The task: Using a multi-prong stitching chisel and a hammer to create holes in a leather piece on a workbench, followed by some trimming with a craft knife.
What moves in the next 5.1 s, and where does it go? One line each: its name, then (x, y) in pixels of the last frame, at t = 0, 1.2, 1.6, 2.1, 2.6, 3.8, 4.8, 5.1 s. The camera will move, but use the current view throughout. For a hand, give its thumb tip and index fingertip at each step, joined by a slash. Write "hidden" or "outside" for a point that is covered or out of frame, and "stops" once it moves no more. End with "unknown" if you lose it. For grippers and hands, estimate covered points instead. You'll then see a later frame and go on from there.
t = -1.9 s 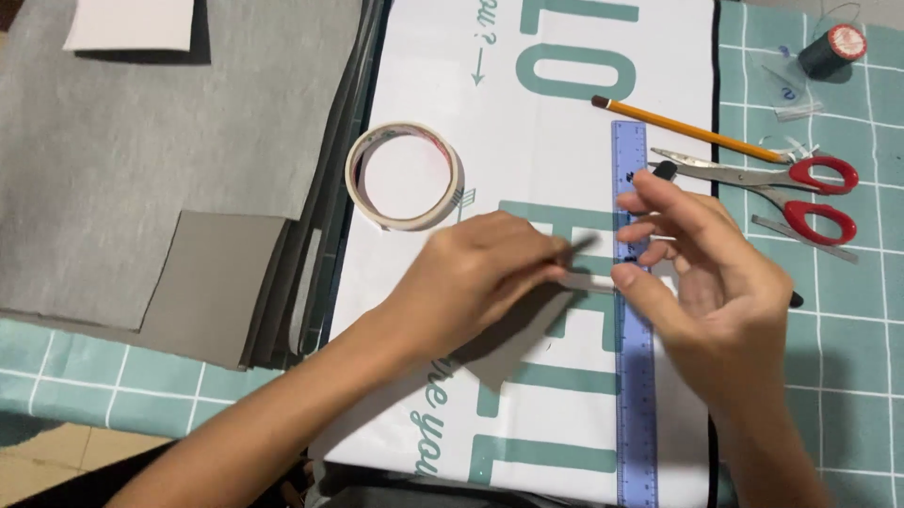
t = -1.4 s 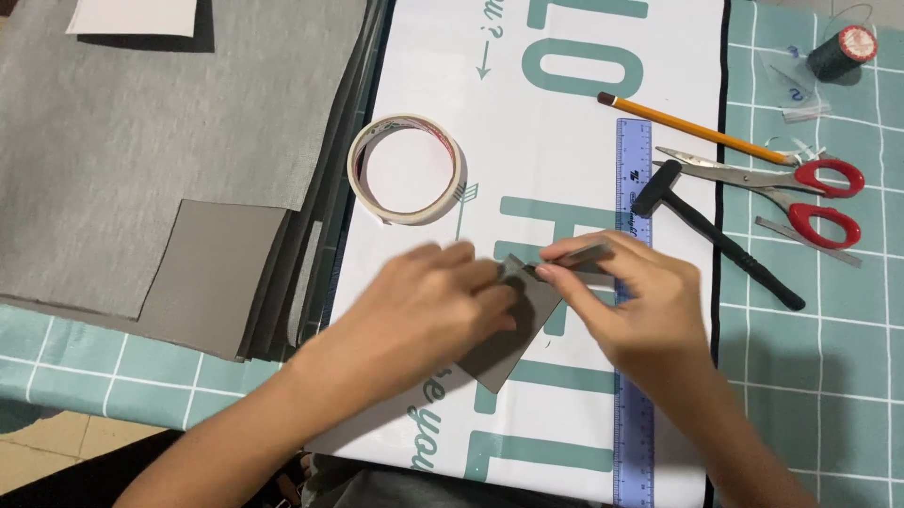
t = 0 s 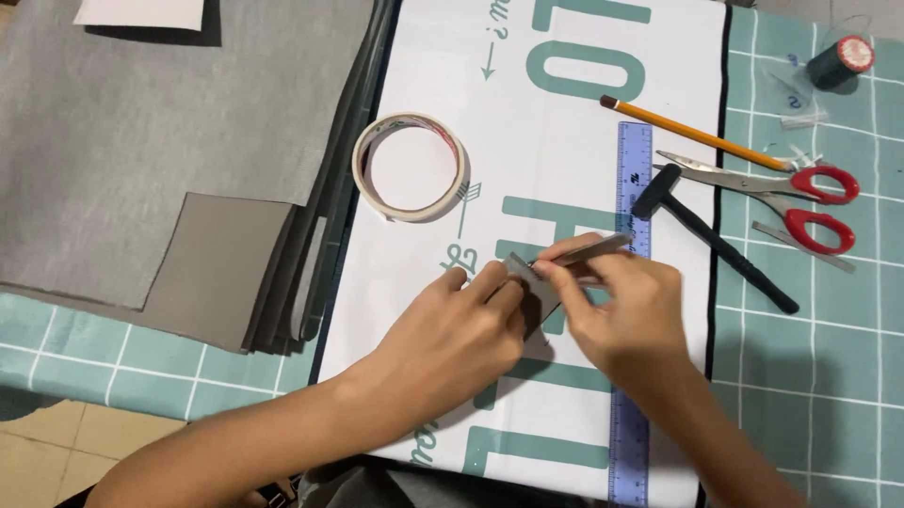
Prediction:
small gray leather piece: (528, 299) (503, 301) (503, 300) (503, 300) (502, 300) (495, 342) stops
metal multi-prong stitching chisel: (586, 253) (599, 250) (589, 249) (581, 249) (578, 257) (581, 264) (587, 275) (585, 277)
left hand: (484, 320)/(503, 314) (528, 350)/(529, 315) (515, 343)/(529, 315) (513, 339)/(527, 319) (513, 332)/(529, 314) (546, 276)/(555, 231) (590, 285)/(592, 265) (571, 286)/(564, 276)
right hand: (546, 259)/(544, 258) (563, 266)/(566, 259) (558, 267)/(559, 263) (554, 269)/(556, 269) (556, 268)/(556, 273) (569, 279)/(562, 279) (575, 298)/(575, 274) (549, 175)/(510, 158)

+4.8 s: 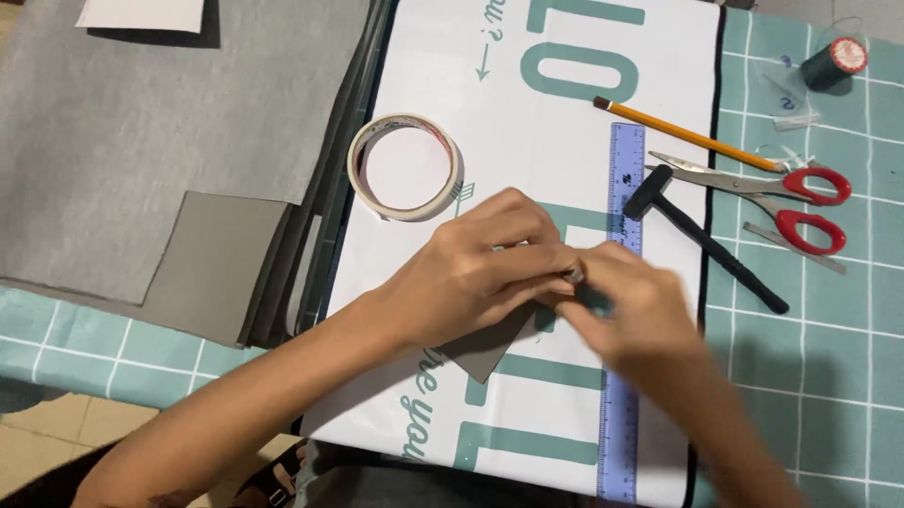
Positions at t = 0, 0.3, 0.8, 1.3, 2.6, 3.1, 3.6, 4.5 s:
metal multi-prong stitching chisel: (572, 274) (570, 276) (566, 279) (561, 282) (553, 277) (553, 277) (556, 283) (572, 282)
small black hammer: (703, 241) (703, 241) (703, 241) (703, 241) hidden (687, 303) (726, 310) (715, 291)
left hand: (571, 283)/(574, 263) (555, 284)/(549, 274) (509, 280)/(491, 298) (555, 298)/(563, 276) (552, 292)/(559, 278) (551, 293)/(554, 276) (552, 303)/(557, 283) (560, 300)/(568, 283)
right hand: (562, 296)/(562, 273) (528, 175)/(493, 159) (482, 197)/(532, 240) (684, 207)/(694, 203) unknown

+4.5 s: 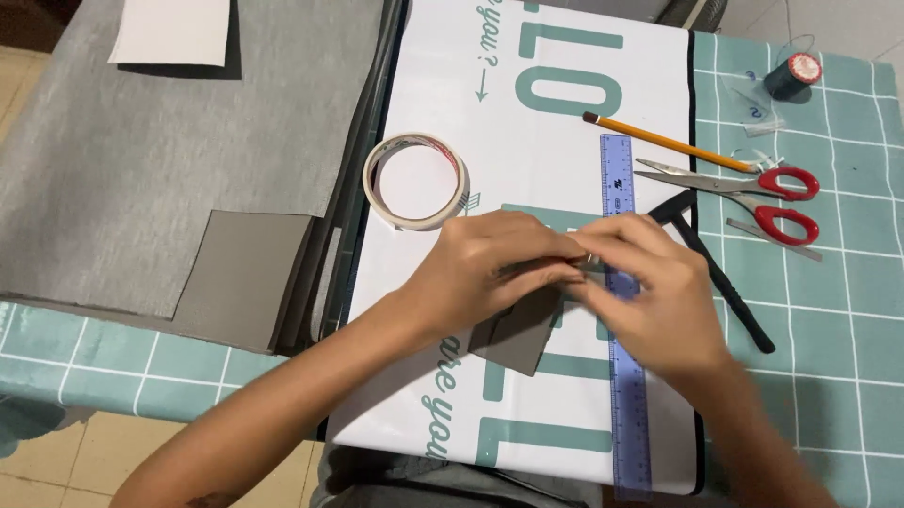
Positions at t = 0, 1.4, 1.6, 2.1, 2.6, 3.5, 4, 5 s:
small gray leather piece: (520, 322) (530, 240) (530, 247) (527, 266) (530, 269) (529, 264) (525, 273) (532, 258)
metal multi-prong stitching chisel: (585, 261) (606, 301) (604, 313) (598, 306) (601, 304) (650, 295) (717, 220) (612, 236)
left hand: (577, 275)/(582, 259) (552, 239)/(567, 223) (554, 243)/(567, 231) (551, 245)/(566, 225) (547, 244)/(568, 228) (539, 221)/(517, 250) (548, 248)/(558, 242) (501, 279)/(528, 274)
right hand: (557, 285)/(561, 239) (597, 267)/(575, 270) (581, 273)/(571, 270) (588, 275)/(566, 265) (586, 263)/(571, 260) (611, 253)/(607, 256) (668, 220)/(662, 210) (588, 254)/(572, 256)

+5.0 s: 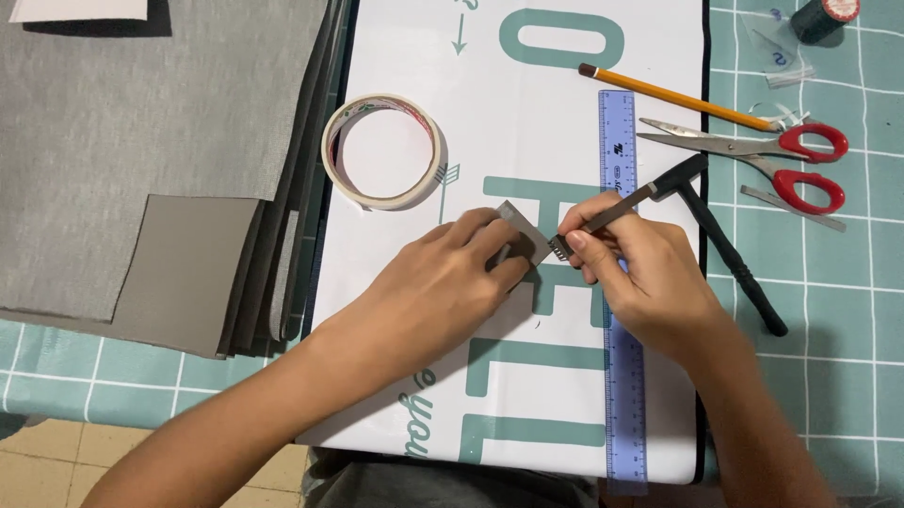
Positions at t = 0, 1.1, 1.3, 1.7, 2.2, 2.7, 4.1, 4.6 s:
small gray leather piece: (520, 240) (519, 236) (518, 236) (519, 235) (518, 235) (518, 236) (506, 222) (508, 222)
metal multi-prong stitching chisel: (610, 216) (602, 220) (602, 222) (609, 230) (609, 228) (608, 228) (624, 229) (621, 228)
left hand: (483, 268)/(513, 261) (481, 269)/(511, 262) (481, 270)/(510, 264) (481, 272)/(510, 264) (482, 271)/(513, 260) (480, 272)/(510, 262) (497, 270)/(515, 250) (502, 270)/(514, 251)

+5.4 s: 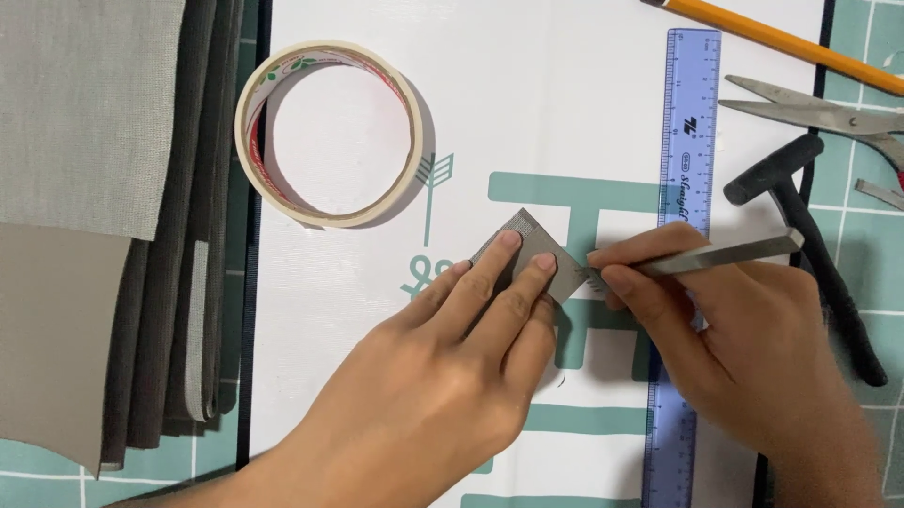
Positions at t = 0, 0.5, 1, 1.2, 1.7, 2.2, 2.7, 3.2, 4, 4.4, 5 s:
metal multi-prong stitching chisel: (696, 260) (694, 259) (692, 261) (690, 261) (688, 261) (678, 249) (671, 243) (673, 248) (677, 263) (679, 270) (671, 266)
left hand: (516, 334)/(538, 302) (515, 335)/(539, 304) (521, 334)/(540, 301) (520, 334)/(539, 301) (520, 337)/(540, 303) (514, 336)/(537, 304) (516, 338)/(537, 304) (517, 336)/(536, 303) (510, 340)/(536, 305) (501, 338)/(535, 305) (492, 328)/(525, 309)
right hand: (622, 274)/(613, 271) (626, 278)/(623, 278) (621, 280)/(624, 282) (623, 281)/(624, 277) (622, 279)/(620, 273) (619, 270)/(613, 268) (617, 267)/(614, 271) (616, 272)/(611, 269) (612, 278)/(619, 286) (611, 279)/(623, 293) (613, 277)/(605, 269)

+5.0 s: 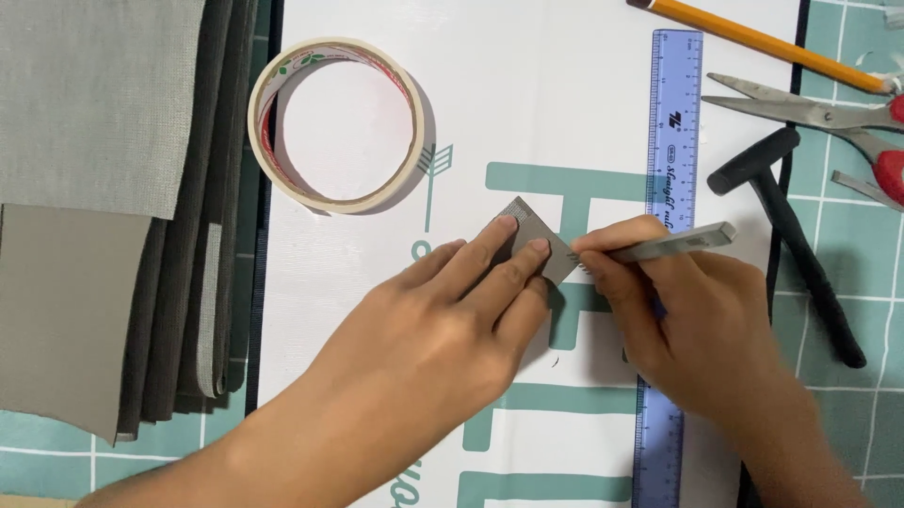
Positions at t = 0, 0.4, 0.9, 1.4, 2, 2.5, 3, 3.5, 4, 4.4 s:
small gray leather piece: (525, 244) (531, 237) (527, 232) (523, 217) (496, 363) stops
metal multi-prong stitching chisel: (655, 248) (658, 246) (661, 254) (649, 242) (690, 264) (667, 294) (647, 274) (653, 268) (652, 270) (652, 277)
small black hammer: (795, 243) (795, 243) (795, 243) (795, 243) (795, 243) (788, 228) (888, 300) outside outside (895, 288)
blue plastic ruler: (665, 289) (665, 289) (665, 289) (665, 289) (708, 340) (726, 424) stops
left hand: (487, 307)/(519, 288) (517, 291)/(548, 256) (530, 280)/(542, 253) (542, 291)/(553, 260) (724, 329)/(721, 296) (678, 328)/(671, 291) (645, 310)/(638, 279) stops
right hand: (602, 259)/(594, 253) (603, 255)/(589, 251) (606, 257)/(594, 249) (597, 262)/(599, 255) (629, 271)/(632, 294) (823, 252)/(839, 238) outside outside outside outside

